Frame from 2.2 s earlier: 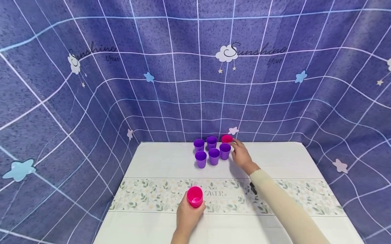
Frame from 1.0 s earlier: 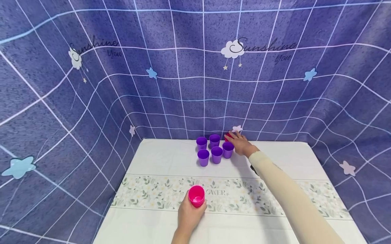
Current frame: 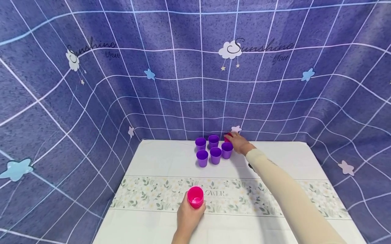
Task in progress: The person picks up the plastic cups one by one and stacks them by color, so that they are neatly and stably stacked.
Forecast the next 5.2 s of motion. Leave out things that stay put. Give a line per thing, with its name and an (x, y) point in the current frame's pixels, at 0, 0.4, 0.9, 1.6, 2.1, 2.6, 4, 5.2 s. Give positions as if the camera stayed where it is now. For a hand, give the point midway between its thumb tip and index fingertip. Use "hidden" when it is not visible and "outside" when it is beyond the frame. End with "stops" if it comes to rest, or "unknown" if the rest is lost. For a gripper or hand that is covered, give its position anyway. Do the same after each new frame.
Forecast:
pink plastic cup: (227, 138) (234, 142) (239, 144) (243, 154) (242, 160) (235, 165) (216, 175) (202, 187)
right hand: (226, 140) (232, 140) (237, 144) (239, 148) (238, 153) (233, 158) (217, 167) (197, 182)

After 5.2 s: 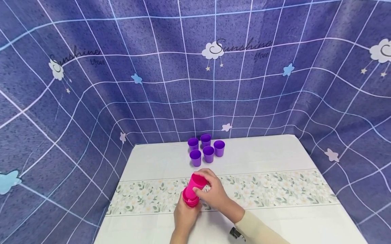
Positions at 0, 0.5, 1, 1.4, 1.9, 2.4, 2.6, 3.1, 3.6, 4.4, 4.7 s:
pink plastic cup: (195, 186) (192, 192) (191, 194) stops
purple plastic cup: (219, 148) (219, 148) (219, 148) (219, 148) (219, 148) (219, 148) (219, 148) (217, 148) (218, 148) (223, 160) (222, 172)
left hand: (191, 196) (190, 196) (188, 195) (189, 196) (191, 198) (189, 200) (189, 203) (191, 212) (200, 214) (207, 213) (208, 211)
right hand: (190, 181) (184, 191) (182, 194) (185, 193) (200, 175) (209, 161) (212, 154) (213, 148) (214, 150) (219, 160) (219, 171)

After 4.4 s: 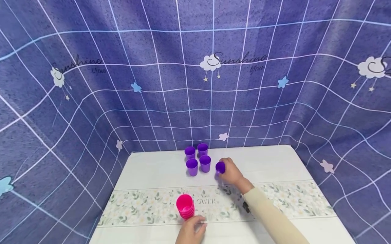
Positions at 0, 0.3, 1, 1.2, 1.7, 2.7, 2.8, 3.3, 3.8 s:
purple plastic cup: (220, 168) (219, 181) (217, 200) (217, 204) (219, 207) (222, 211) stops
left hand: (203, 223) (204, 221) (210, 212) (212, 210) (216, 209) (217, 209) stops
right hand: (216, 169) (215, 180) (211, 203) (212, 206) (213, 209) (203, 178) (202, 177) (199, 170) (197, 166)

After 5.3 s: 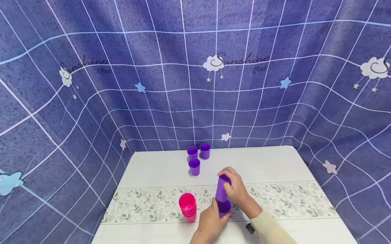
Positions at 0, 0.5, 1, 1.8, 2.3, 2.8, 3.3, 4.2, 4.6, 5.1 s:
purple plastic cup: (222, 189) (224, 198) (223, 203) stops
right hand: (218, 179) (217, 191) (215, 203) (212, 203) (219, 192) (222, 186) (215, 180) (195, 166) (189, 167) (188, 169)

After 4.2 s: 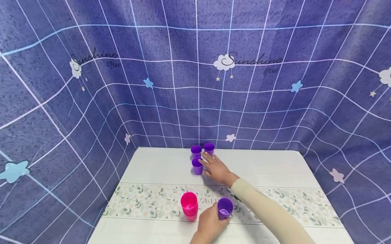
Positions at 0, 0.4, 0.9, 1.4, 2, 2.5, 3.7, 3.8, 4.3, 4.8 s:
purple plastic cup: (197, 166) (197, 166) (197, 168) (202, 169) (211, 173) (220, 181) (226, 205) (227, 206) (224, 207) (222, 205)
left hand: (222, 214) (222, 214) (222, 213) (221, 212) (222, 213) (222, 214) (220, 213) (219, 213) (220, 213) (223, 205)
right hand: (198, 165) (192, 166) (191, 168) (196, 168) (205, 169) (215, 175) (217, 206) (217, 207) (215, 201) (215, 193)

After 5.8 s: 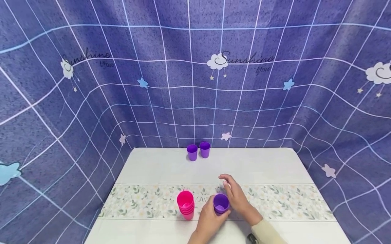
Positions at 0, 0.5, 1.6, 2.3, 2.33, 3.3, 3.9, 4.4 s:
purple plastic cup: (205, 150) (205, 150) (205, 150) (204, 153) (205, 153) (214, 162) (219, 171) (224, 178)
right hand: (218, 180) (211, 169) (200, 156) (201, 157) (201, 157) (207, 159) (211, 168) (214, 174)

